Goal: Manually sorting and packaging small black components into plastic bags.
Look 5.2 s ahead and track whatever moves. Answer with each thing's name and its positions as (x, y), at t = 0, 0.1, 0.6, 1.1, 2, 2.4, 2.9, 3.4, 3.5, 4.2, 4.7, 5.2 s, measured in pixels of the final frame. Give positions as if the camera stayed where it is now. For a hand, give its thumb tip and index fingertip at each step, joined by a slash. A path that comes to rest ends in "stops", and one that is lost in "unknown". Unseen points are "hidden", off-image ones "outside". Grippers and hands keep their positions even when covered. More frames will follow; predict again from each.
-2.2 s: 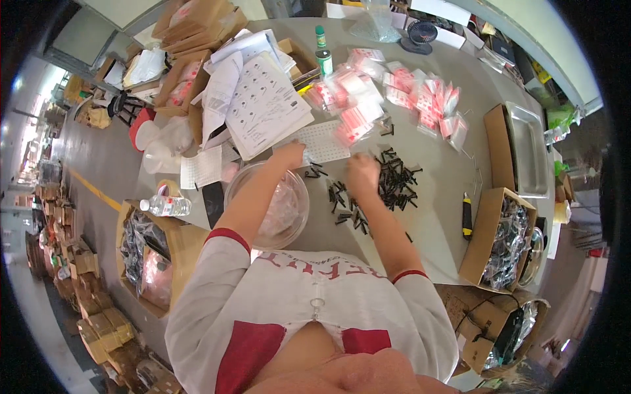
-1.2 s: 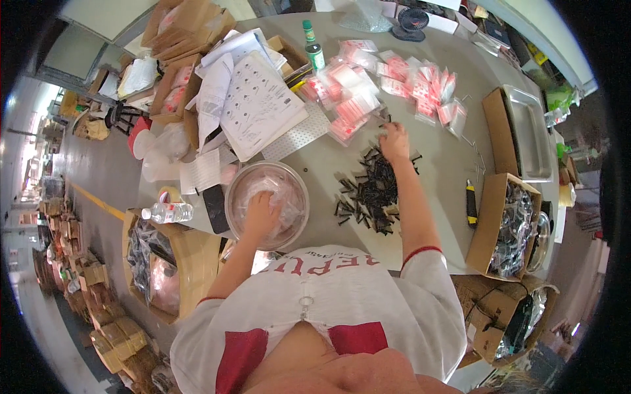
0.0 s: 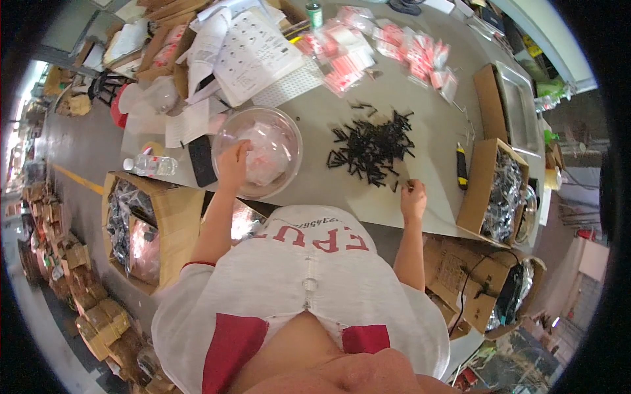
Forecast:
small clear zip bag: (248, 151) (254, 150) (307, 168) (323, 181) (337, 190) (337, 191) (332, 179) (326, 180) stops
small bunch of black screws: hidden hidden hidden (392, 161) (343, 188) (341, 190) hidden hidden hidden hidden hidden hidden
left hand: (245, 145)/(247, 142) (250, 144)/(253, 140) (308, 167)/(304, 164) (327, 183)/(325, 183) (348, 204)/(356, 188) (349, 204)/(355, 195) (342, 186)/(342, 183) (337, 185)/(338, 182) stops
right hand: (404, 185)/(408, 182) (399, 188)/(404, 183) (396, 175)/(399, 167) (393, 168)/(390, 162) (344, 192)/(342, 179) (347, 193)/(345, 183) (384, 183)/(387, 177) (380, 188)/(385, 174) (378, 187)/(384, 171) (375, 188)/(371, 178) (376, 191)/(377, 181) (378, 193)/(381, 189)

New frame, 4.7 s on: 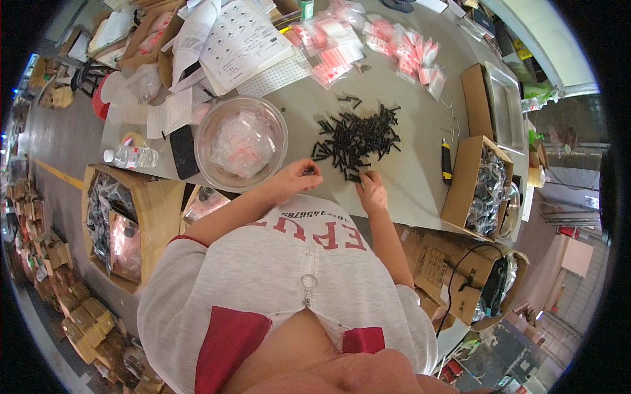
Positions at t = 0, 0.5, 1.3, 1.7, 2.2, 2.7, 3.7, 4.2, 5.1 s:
small clear zip bag: (309, 171) (310, 172) (318, 187) (325, 191) (340, 177) (335, 180) hidden hidden hidden
small clear zip bag: hidden hidden hidden hidden hidden hidden hidden (262, 147) (307, 160)
small bunch of black screws: (356, 178) (360, 181) (324, 186) hidden hidden hidden hidden hidden hidden
left hand: (321, 180)/(320, 176) (321, 181)/(320, 178) (327, 201)/(331, 185) (333, 209)/(349, 182) (334, 180)/(345, 165) (335, 176)/(335, 177) (258, 154)/(258, 144) (265, 147)/(263, 145) (307, 160)/(305, 161)
right hand: (359, 184)/(361, 174) (362, 186)/(365, 182) (326, 193)/(324, 182) (335, 201)/(330, 187) (340, 185)/(346, 180) (342, 184)/(348, 176) (488, 195)/(488, 194) (351, 178)/(357, 169) (355, 177)/(358, 171)

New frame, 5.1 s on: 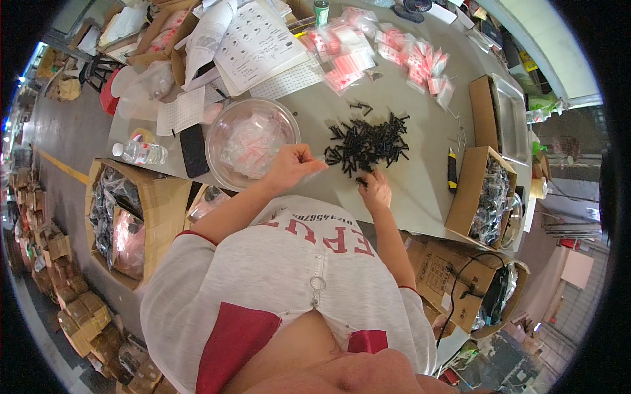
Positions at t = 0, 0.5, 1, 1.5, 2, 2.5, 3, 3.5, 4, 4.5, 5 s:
small clear zip bag: (318, 164) (328, 181) (331, 187) (321, 180) (322, 180) (325, 182) (329, 187) (334, 187) (338, 181) (344, 188) (393, 179)
small bunch of black screws: (362, 180) (344, 181) (338, 186) hidden hidden hidden hidden hidden hidden hidden hidden
small bunch of black screws: hidden hidden hidden (370, 175) (368, 176) (349, 181) (334, 186) hidden hidden hidden hidden
left hand: (319, 164)/(317, 165) (332, 193)/(331, 185) (340, 201)/(344, 192) (333, 194)/(328, 188) (334, 193)/(328, 187) (333, 198)/(329, 186) (338, 202)/(347, 188) (342, 210)/(347, 192) (346, 198)/(354, 178) (340, 184)/(340, 182) (307, 158)/(306, 153)
right hand: (363, 183)/(366, 177) (344, 187)/(344, 180) (336, 187)/(336, 177) (373, 179)/(375, 172) (369, 181)/(372, 173) (351, 187)/(352, 177) (336, 194)/(333, 181) (349, 199)/(346, 186) (348, 192)/(349, 183) (350, 188)/(352, 182) (406, 184)/(411, 185)

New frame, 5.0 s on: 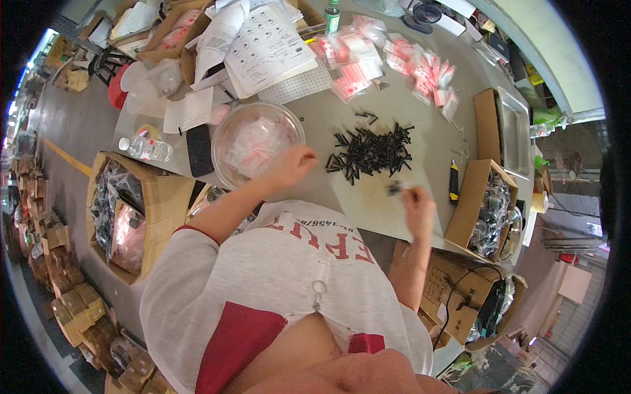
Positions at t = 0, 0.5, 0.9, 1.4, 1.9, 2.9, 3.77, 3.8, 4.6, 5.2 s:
small clear zip bag: hidden hidden (267, 146) (292, 147) (330, 178) (327, 189) (320, 181) (320, 181) (323, 181) (332, 187)
small bunch of black screws: hidden hidden hidden (374, 181) (380, 187) (335, 187) hidden hidden hidden hidden
left hand: (311, 163)/(310, 159) (266, 149)/(265, 143) (269, 144)/(268, 144) (294, 146)/(296, 145) (334, 180)/(330, 180) (336, 204)/(338, 195) (330, 193)/(324, 185) (331, 193)/(324, 185) (333, 195)/(331, 186) (342, 204)/(348, 187)
right hand: (408, 193)/(412, 194) (390, 188)/(392, 183) (367, 176)/(370, 172) (370, 190)/(379, 183) (378, 189)/(382, 183) (336, 192)/(335, 182) (353, 179)/(363, 175) (353, 178)/(362, 175) (355, 177)/(355, 172) (335, 199)/(339, 178)

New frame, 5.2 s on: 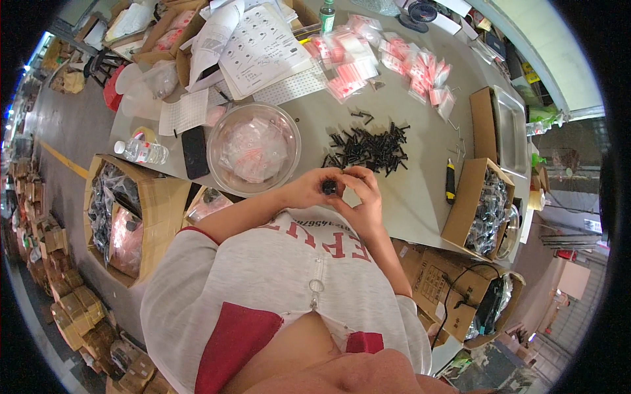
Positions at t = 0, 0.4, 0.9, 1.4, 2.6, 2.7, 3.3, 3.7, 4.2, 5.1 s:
small clear zip bag: (329, 187) (330, 192) (330, 188) (332, 182) (322, 177) (320, 175) (325, 189) (321, 187) (324, 181) (338, 190)
left hand: (339, 204)/(345, 187) (339, 210)/(342, 196) (324, 186)/(333, 175) (323, 177)/(327, 176) (327, 186)/(326, 175) (326, 185)/(325, 174) (325, 197)/(326, 190) (321, 200)/(324, 190) (330, 190)/(330, 183) (324, 186)/(326, 180)
right hand: (333, 199)/(337, 179) (341, 202)/(339, 192) (342, 189)/(346, 184) (336, 191)/(340, 186) (331, 184)/(337, 176) (332, 183)/(337, 174) (333, 195)/(335, 187) (336, 192)/(340, 186) (339, 187)/(347, 186) (331, 196)/(338, 189)

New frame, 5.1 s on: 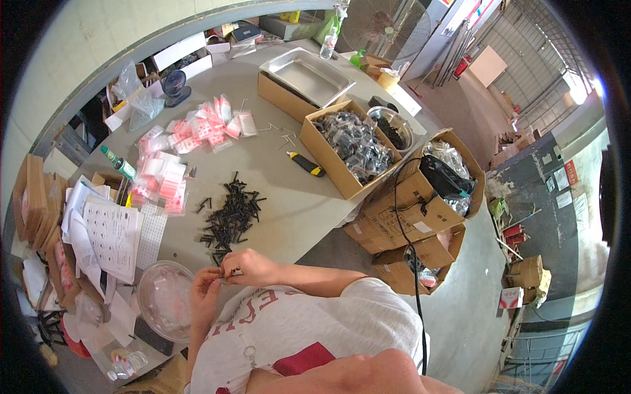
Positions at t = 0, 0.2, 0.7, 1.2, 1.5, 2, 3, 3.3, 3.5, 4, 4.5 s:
small clear zip bag: (230, 275) (232, 273) (225, 279) (263, 219) hidden hidden hidden hidden hidden hidden hidden
small clear zip bag: hidden hidden hidden hidden hidden (180, 297) (183, 283) (187, 285) (188, 288) (212, 282) (225, 277)
small bunch of black screws: hidden hidden hidden hidden hidden hidden (265, 222) (265, 222) (262, 221) (247, 241) (228, 267)
left hand: (220, 282)/(217, 277) (218, 282)/(217, 281) (219, 282)/(218, 284) (195, 279)/(194, 278) (180, 295)/(173, 292) (179, 295)/(178, 296) (184, 284)/(182, 277) (183, 281)/(185, 277) (185, 283)/(188, 281) (224, 280)/(221, 280) (238, 280)/(230, 275)
right hand: (230, 283)/(228, 275) (232, 285)/(227, 276) (232, 282)/(231, 276) (275, 215)/(278, 213) (316, 167)/(318, 162) (262, 226)/(262, 220) (262, 225)/(261, 220) (263, 224)/(261, 218) (265, 222)/(261, 218) (250, 247)/(248, 241) (234, 272)/(230, 265)

